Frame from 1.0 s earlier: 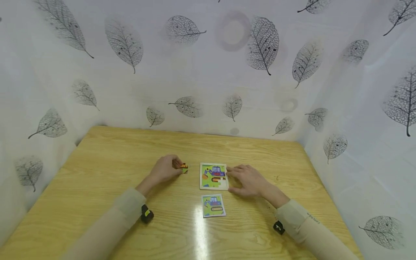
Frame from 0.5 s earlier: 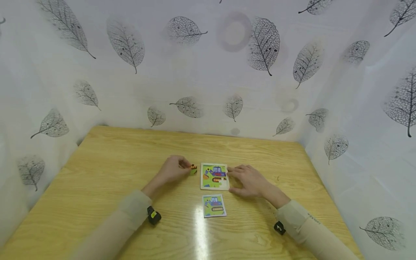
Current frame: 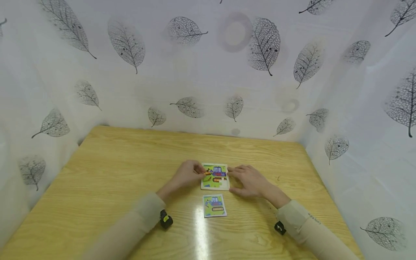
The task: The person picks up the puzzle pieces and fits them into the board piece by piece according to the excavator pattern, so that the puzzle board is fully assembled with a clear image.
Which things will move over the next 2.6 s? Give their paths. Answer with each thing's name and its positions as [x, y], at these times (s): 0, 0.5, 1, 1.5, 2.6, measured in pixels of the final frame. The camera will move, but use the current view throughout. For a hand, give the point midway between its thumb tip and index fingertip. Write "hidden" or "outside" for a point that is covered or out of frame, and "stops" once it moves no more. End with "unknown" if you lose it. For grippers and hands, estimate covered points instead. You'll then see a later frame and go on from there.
green, red and yellow jigsaw piece: [208, 174] [219, 181] [223, 183] stops
left hand: [205, 176] [216, 181] [221, 183] stops

